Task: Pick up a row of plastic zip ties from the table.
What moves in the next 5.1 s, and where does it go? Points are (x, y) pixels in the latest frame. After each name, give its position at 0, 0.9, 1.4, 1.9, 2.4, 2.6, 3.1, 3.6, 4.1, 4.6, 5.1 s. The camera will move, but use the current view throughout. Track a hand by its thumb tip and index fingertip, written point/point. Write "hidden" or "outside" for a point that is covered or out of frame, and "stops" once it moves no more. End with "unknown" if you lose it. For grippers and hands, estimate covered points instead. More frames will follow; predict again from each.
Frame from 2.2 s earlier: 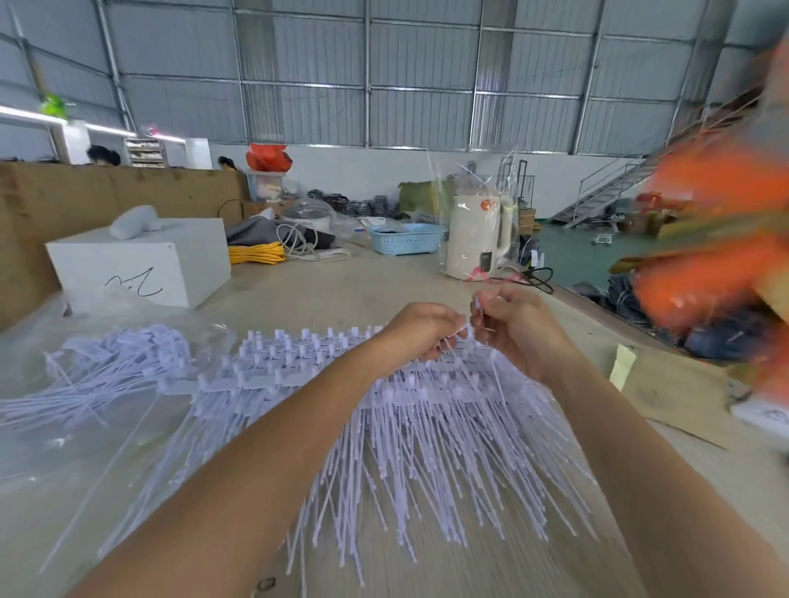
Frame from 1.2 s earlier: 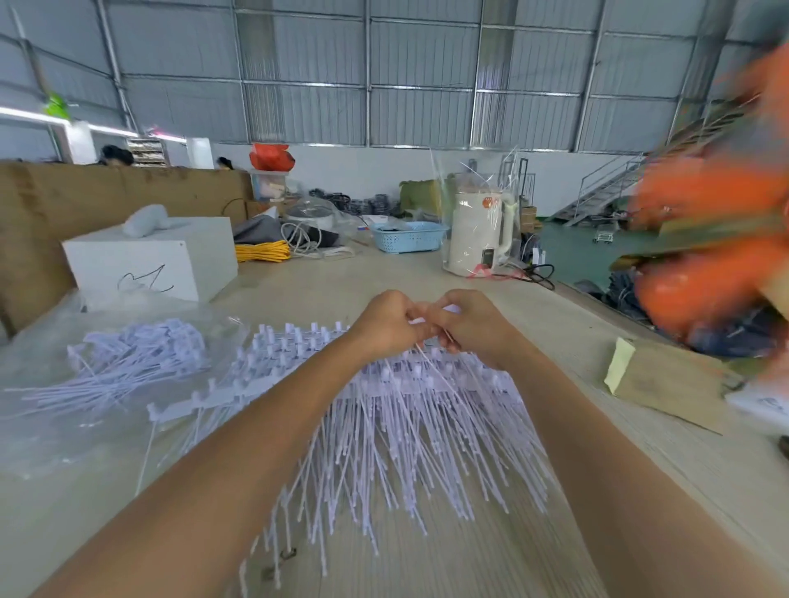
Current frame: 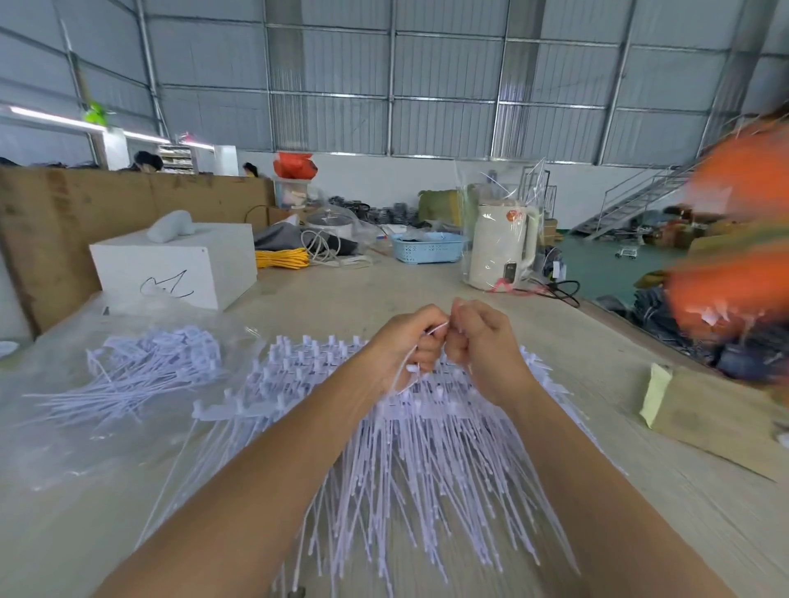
row of white plastic zip ties: (425, 345) (428, 365) (439, 353) (427, 352) (434, 347) (421, 353) (430, 361) (428, 345) (437, 344) (436, 342) (485, 321)
left hand: (445, 325)/(434, 332) (443, 349)/(441, 354) (448, 336)/(448, 357) (446, 335)/(437, 341) (453, 331)/(446, 339) (445, 341)/(437, 352) (422, 380)/(436, 358) (430, 353)/(427, 342) (420, 339)/(419, 358) (423, 345)/(423, 353) (413, 336)/(416, 346)
right hand: (458, 303)/(468, 325) (446, 317)/(461, 342) (454, 317)/(458, 340) (454, 308)/(466, 330) (463, 317)/(474, 329) (520, 331)/(520, 337) (476, 306)/(480, 319) (437, 318)/(436, 341) (435, 346)/(430, 339) (446, 336)/(443, 326) (477, 313)/(477, 318)

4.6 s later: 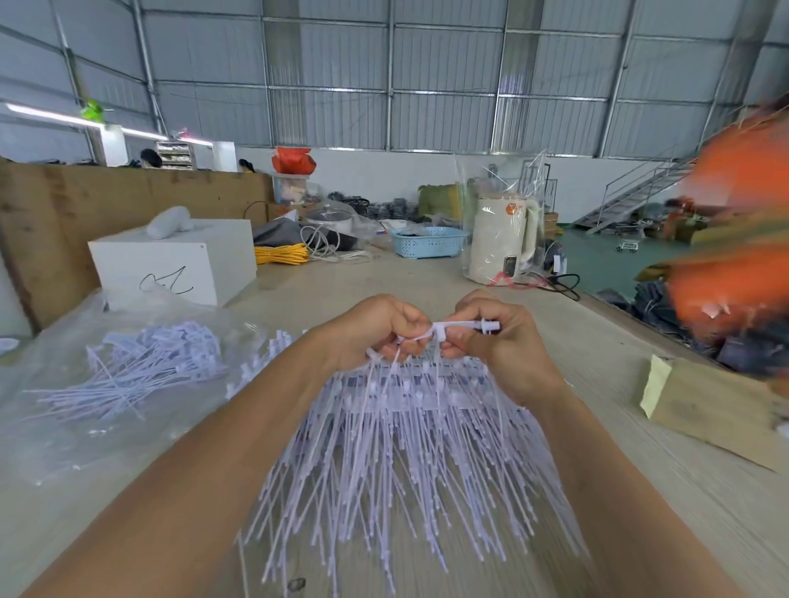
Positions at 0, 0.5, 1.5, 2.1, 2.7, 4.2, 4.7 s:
row of white plastic zip ties: (434, 335) (483, 313) (409, 335) (405, 322) (461, 295) (418, 332) (418, 326)
left hand: (421, 338)/(421, 346) (411, 329)/(414, 339) (403, 342)/(402, 334) (397, 325)/(391, 336) (389, 329)/(386, 338) (427, 336)/(398, 331) (403, 311)/(405, 335)
right hand: (444, 329)/(441, 318) (475, 306)/(474, 310) (467, 251)/(473, 264) (403, 322)/(397, 319) (463, 290)/(462, 298) (422, 313)/(428, 324) (425, 308)/(433, 319)

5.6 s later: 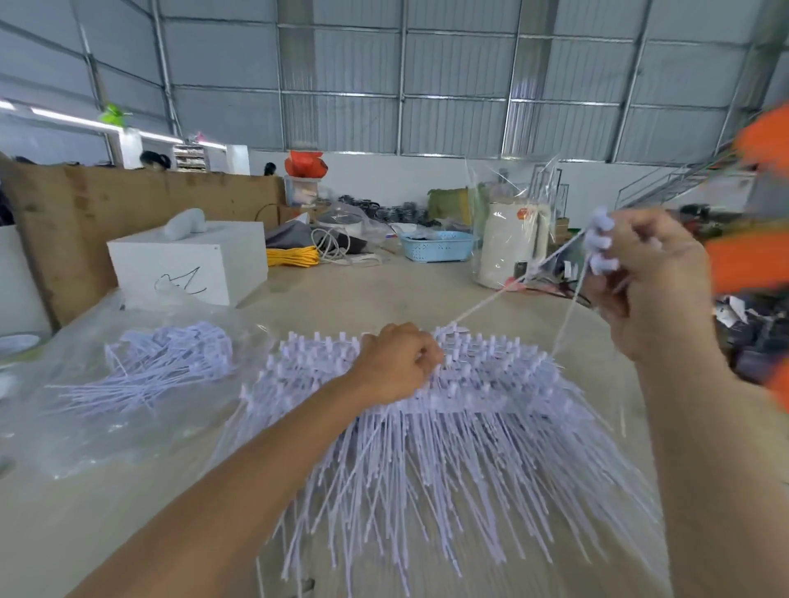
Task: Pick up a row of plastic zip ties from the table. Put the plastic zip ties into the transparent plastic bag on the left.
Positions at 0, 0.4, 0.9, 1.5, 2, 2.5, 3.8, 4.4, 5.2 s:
row of white plastic zip ties: (594, 253) (492, 287) (541, 254) (374, 325) (169, 343) (194, 363) hidden hidden hidden
row of white plastic zip ties: hidden hidden hidden hidden hidden hidden (412, 390) (434, 320) (429, 354)
left hand: (438, 348)/(439, 358) (538, 332)/(516, 291) (562, 306)/(579, 274) (396, 319)/(404, 342) (144, 358)/(131, 395) (169, 369)/(171, 368) (406, 380)/(389, 362) (460, 306)/(446, 302) (427, 338)/(424, 353)
right hand: (595, 224)/(611, 229) (489, 248)/(492, 256) (548, 152)/(552, 188) (355, 283)/(365, 300) (147, 299)/(179, 309) (218, 380)/(221, 372) (476, 380)/(478, 389) (497, 285)/(465, 315) (435, 337)/(441, 358)

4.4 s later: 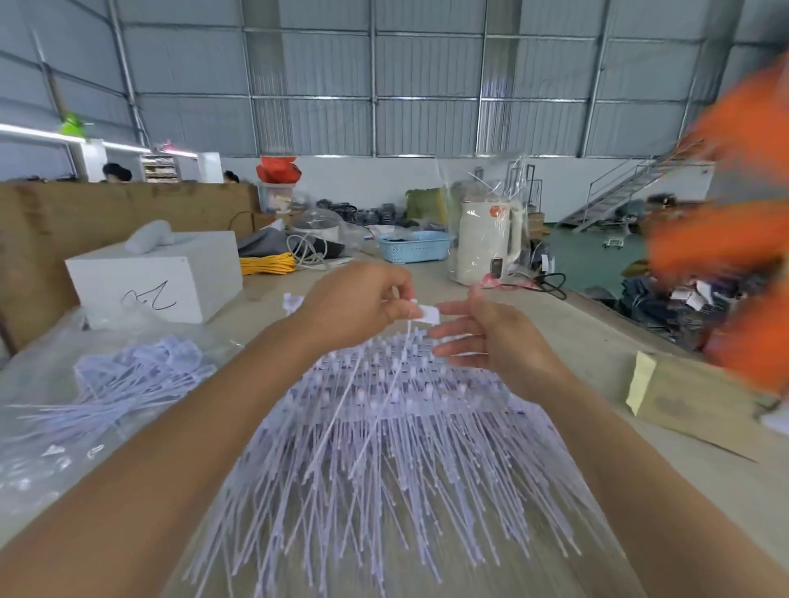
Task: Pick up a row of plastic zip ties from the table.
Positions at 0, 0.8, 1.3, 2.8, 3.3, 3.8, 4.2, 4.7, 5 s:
row of white plastic zip ties: (401, 323) (399, 356) (344, 326) (404, 356) (400, 358) (390, 349) (378, 355) (407, 350) (408, 360)
left hand: (426, 308)/(411, 303) (396, 341)/(394, 356) (369, 322)/(363, 324) (403, 353)/(388, 353) (417, 339)/(394, 361) (392, 345)/(390, 352) (390, 337)/(387, 349) (392, 360)/(408, 343) (404, 362)/(403, 341)
right hand: (461, 285)/(432, 316) (404, 339)/(411, 360) (411, 332)/(403, 330) (397, 344)/(408, 356) (406, 346)/(408, 352) (399, 349)/(411, 350) (470, 331)/(475, 319) (462, 341)/(458, 330) (402, 331)/(420, 371)

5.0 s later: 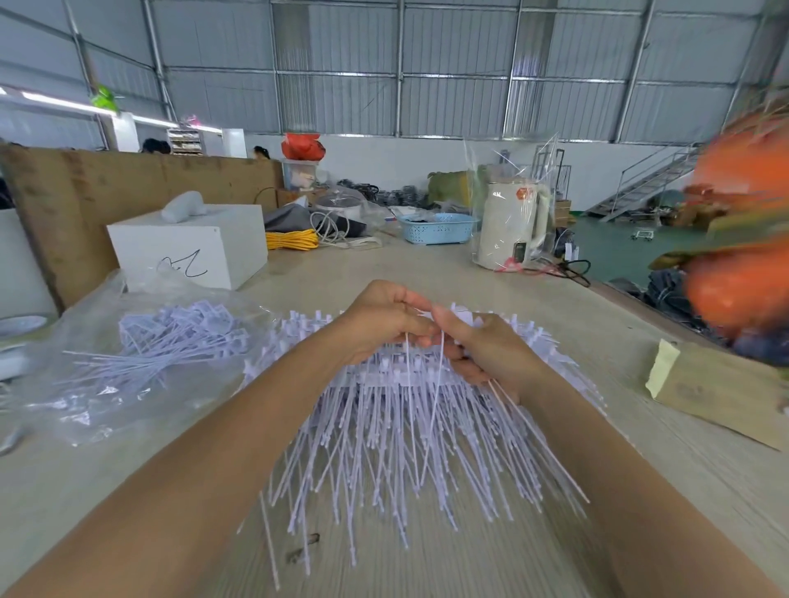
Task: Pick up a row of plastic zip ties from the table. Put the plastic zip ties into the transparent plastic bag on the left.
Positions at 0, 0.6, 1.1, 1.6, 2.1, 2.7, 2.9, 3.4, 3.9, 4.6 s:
row of white plastic zip ties: (435, 330) (443, 331) (451, 319) (517, 309) (479, 327) (489, 303) (471, 263) (265, 327) (170, 350) hidden
left hand: (430, 332)/(429, 313) (446, 315)/(434, 328) (448, 308)/(434, 307) (436, 307)/(433, 308) (486, 314)/(493, 314) (497, 336)/(501, 266) (474, 295)/(471, 270) (247, 352)/(270, 346) (108, 340)/(127, 344) (221, 306)/(212, 285)
right hand: (431, 302)/(447, 341) (440, 307)/(457, 327) (453, 307)/(462, 315) (508, 275)/(516, 289) (473, 293)/(471, 305) (485, 244)/(486, 254) (452, 207)/(457, 215) (249, 289)/(279, 296) (190, 350)/(208, 336) (240, 331)/(245, 320)

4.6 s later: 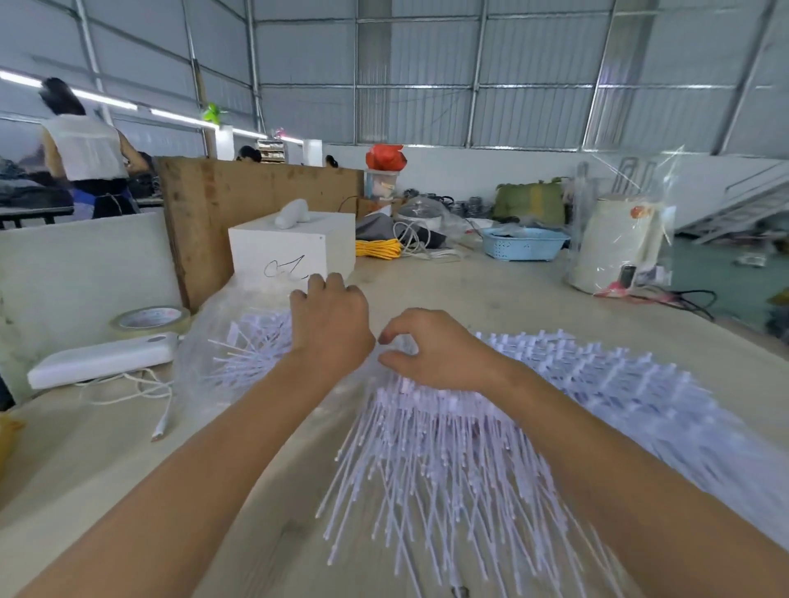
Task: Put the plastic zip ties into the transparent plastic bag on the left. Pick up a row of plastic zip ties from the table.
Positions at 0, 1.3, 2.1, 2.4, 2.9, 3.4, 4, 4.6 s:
row of white plastic zip ties: hidden (541, 305) (532, 380) (544, 388) (511, 385) stops
left hand: (353, 319)/(344, 297) (532, 285)/(523, 290) (526, 360)/(515, 367) (514, 379)/(508, 381) (699, 380)/(676, 399) (680, 378)/(675, 387) (689, 381)/(698, 394) (679, 395)/(652, 383)
right hand: (377, 349)/(377, 336) (665, 381)/(652, 382) (709, 390)/(709, 357) (702, 381)/(700, 385) (712, 383)/(694, 382) (707, 371)/(707, 390) (765, 357)/(774, 357) (679, 369)/(682, 373)

